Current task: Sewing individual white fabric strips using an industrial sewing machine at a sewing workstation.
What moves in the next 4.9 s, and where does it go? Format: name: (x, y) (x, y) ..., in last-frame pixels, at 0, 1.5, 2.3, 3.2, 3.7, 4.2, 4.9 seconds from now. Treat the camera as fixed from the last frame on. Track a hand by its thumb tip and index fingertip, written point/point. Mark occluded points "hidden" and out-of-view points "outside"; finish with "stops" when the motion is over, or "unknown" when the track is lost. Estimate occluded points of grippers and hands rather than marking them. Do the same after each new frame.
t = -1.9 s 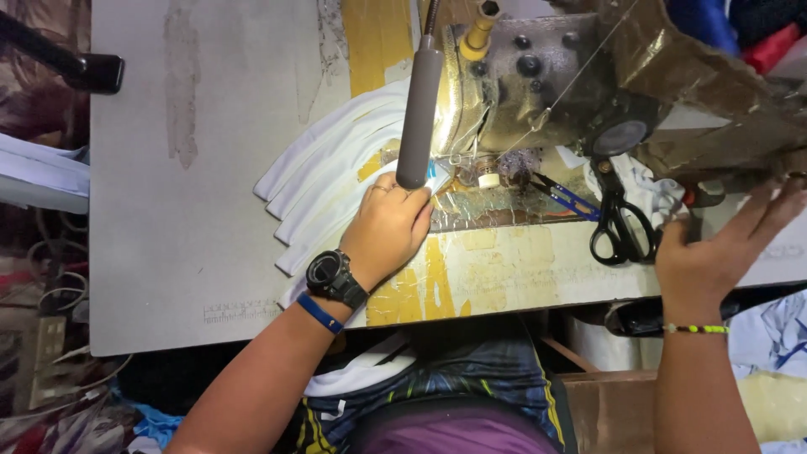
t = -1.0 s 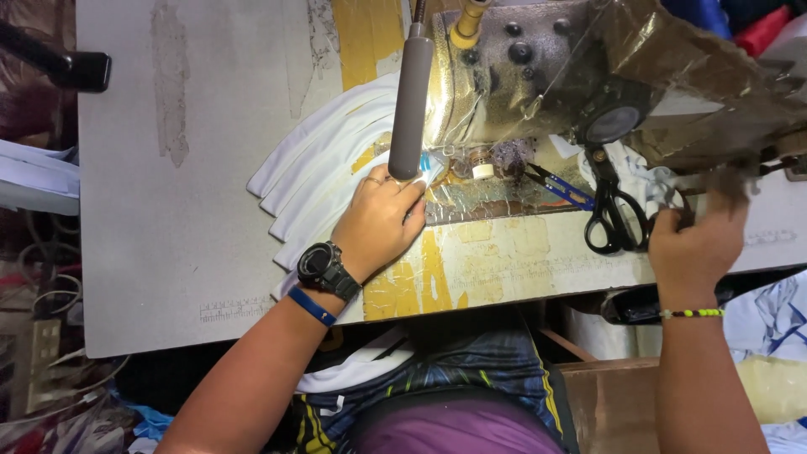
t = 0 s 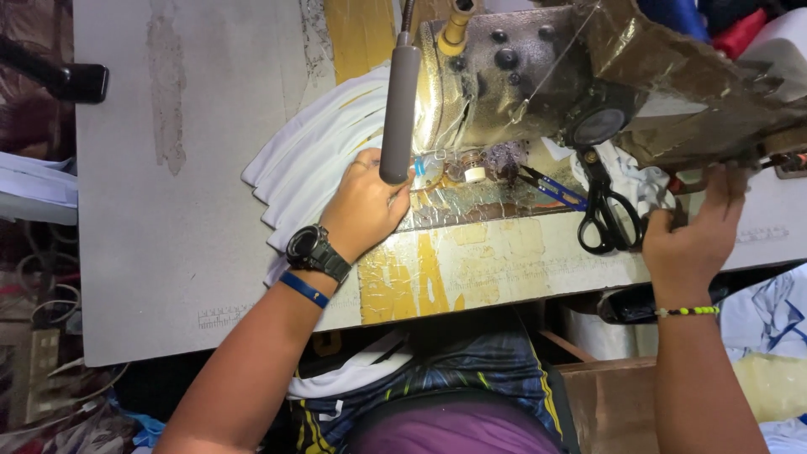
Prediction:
white fabric strip: (356, 377) (326, 406) (352, 452) (438, 296) outside (450, 411) (489, 307)
left hand: (407, 185)/(412, 186) (329, 395)/(332, 391) (328, 445)/(327, 426) outside (330, 254)/(327, 224) (444, 333)/(453, 301) (425, 354)/(423, 350)
right hand: (672, 206)/(717, 164) (339, 394)/(338, 381) outside/(411, 437) unknown

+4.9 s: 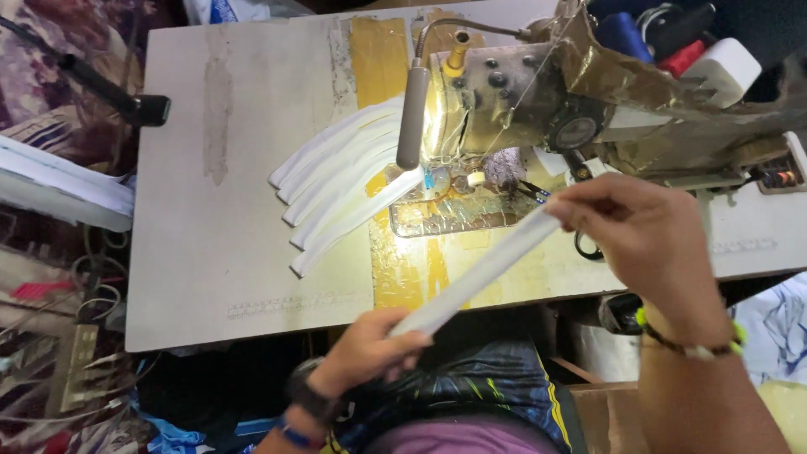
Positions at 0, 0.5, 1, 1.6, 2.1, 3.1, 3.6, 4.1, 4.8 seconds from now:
white fabric strip: (479, 275) (383, 250) (384, 249) (366, 248) (359, 251) (358, 246) stops
left hand: (428, 339)/(427, 339) (295, 276)/(282, 270) (302, 306)/(290, 303) (308, 294)/(298, 278) (427, 212)/(424, 209) (425, 210)/(426, 205) (427, 200)/(424, 191) (425, 198)/(423, 193) (419, 209)/(421, 198)
right hand: (554, 212)/(555, 199) (446, 194)/(446, 195) (476, 193)/(480, 185) (426, 199)/(434, 196) (443, 197)/(440, 192) (444, 194)/(445, 187) (445, 196)/(440, 196) stops

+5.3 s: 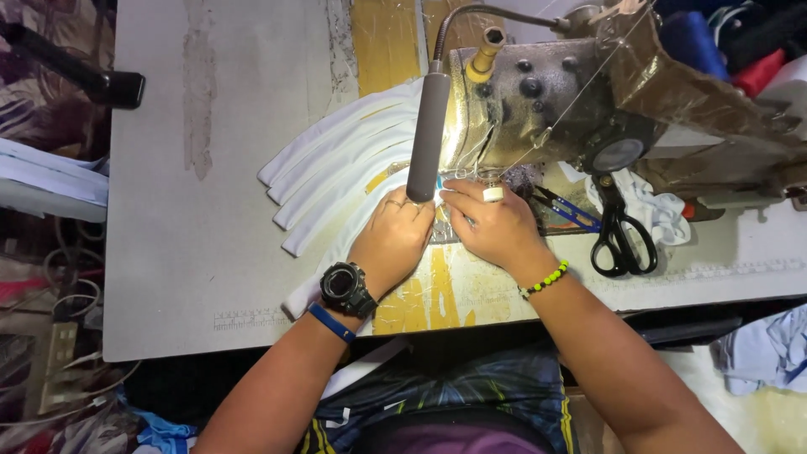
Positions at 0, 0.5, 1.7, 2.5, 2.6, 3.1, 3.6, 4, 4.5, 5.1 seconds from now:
white fabric strip: (359, 252) (359, 253) (354, 241) (350, 233) (349, 233) (349, 233) (364, 231) stops
white fabric strip: (367, 363) (367, 363) (367, 363) (367, 363) (367, 363) (367, 363) (385, 365) (367, 407) (383, 293) (369, 252)
left hand: (429, 219)/(430, 205) (433, 220)/(432, 207) (433, 213)/(429, 210) (429, 205)/(429, 199) (428, 212)/(434, 195) (429, 213)/(434, 194) (390, 401)/(381, 409) (364, 431)/(362, 422) (235, 348)/(240, 348) (129, 281)/(131, 275)
right hand: (455, 204)/(443, 200) (563, 194)/(561, 191) (687, 237)/(720, 201) (675, 237)/(673, 224) (676, 237)/(676, 212) (687, 241)/(721, 200) (700, 298)/(686, 282) outside/(330, 404) (523, 276)/(524, 276) (593, 244)/(581, 241)

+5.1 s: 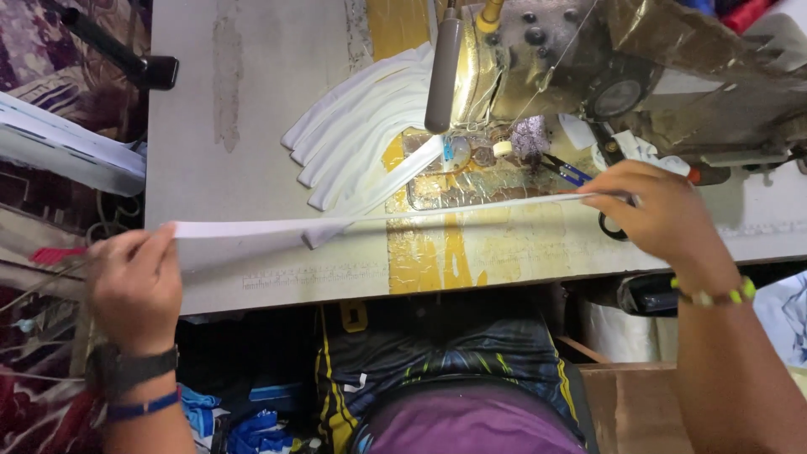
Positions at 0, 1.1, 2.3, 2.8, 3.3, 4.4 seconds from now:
white fabric strip: (382, 217) (333, 232) (343, 233) (340, 233) (339, 233) (348, 226)
left hand: (167, 234)/(169, 228) (192, 227)/(187, 224) (193, 228)/(189, 224) (194, 228)/(188, 224) (194, 229)/(190, 224) (170, 226)/(156, 227)
right hand: (592, 196)/(581, 195) (469, 237)/(466, 228) (495, 235)/(488, 234) (483, 218)/(479, 224) (476, 222)/(475, 225) (529, 229)/(532, 224)

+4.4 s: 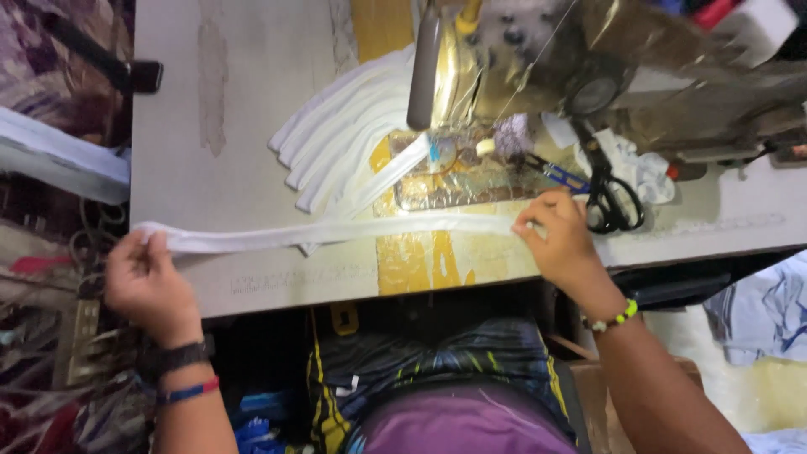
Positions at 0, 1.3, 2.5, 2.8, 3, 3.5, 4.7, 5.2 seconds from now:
white fabric strip: (338, 231) (481, 279) (451, 269) (461, 271) (462, 271) (472, 262) (476, 279) (465, 251)
blue-handled thread snips: (557, 174) (557, 174) (548, 216) (494, 256) (491, 255) (511, 248) (553, 209) (553, 209)
left hand: (157, 234)/(143, 234) (473, 273)/(484, 252) (448, 248)/(422, 237) (461, 256)/(436, 244) (464, 261)/(437, 247) (466, 265)/(443, 254) (471, 277)/(452, 275) (426, 313)/(427, 316)
right hand: (517, 229)/(520, 224) (492, 273)/(501, 267) (543, 226)/(547, 214) (492, 265)/(491, 253) (493, 263)/(485, 262) (519, 256)/(504, 265) (497, 276)/(482, 235) (531, 179)/(529, 180)

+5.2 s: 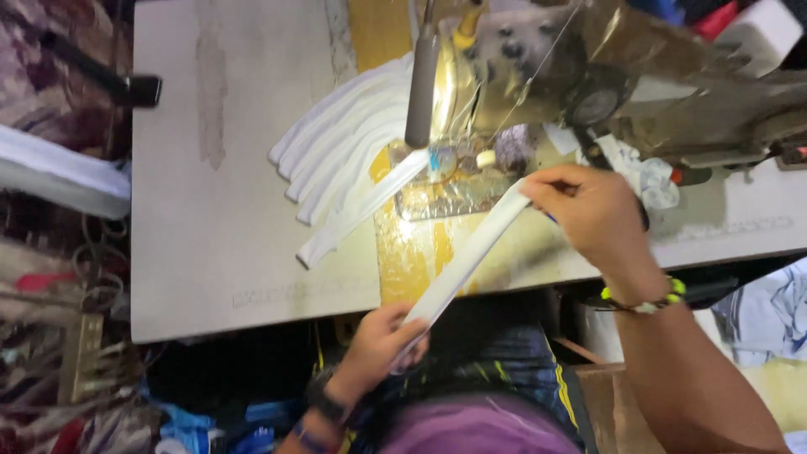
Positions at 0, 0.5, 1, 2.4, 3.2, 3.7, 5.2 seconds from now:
white fabric strip: (464, 260) (362, 243) (362, 239) (365, 231) (362, 236) stops
left hand: (426, 322)/(428, 325) (301, 301)/(290, 298) (431, 197)/(425, 194) (435, 195)/(438, 189) (428, 187)/(427, 179) (429, 185)/(428, 181) (431, 194)/(428, 188)
right hand: (528, 187)/(526, 188) (434, 178)/(440, 180) (447, 192)/(444, 187) (454, 169)/(451, 163) (444, 178)/(439, 178) (443, 177)/(438, 178) (448, 181)/(439, 180)

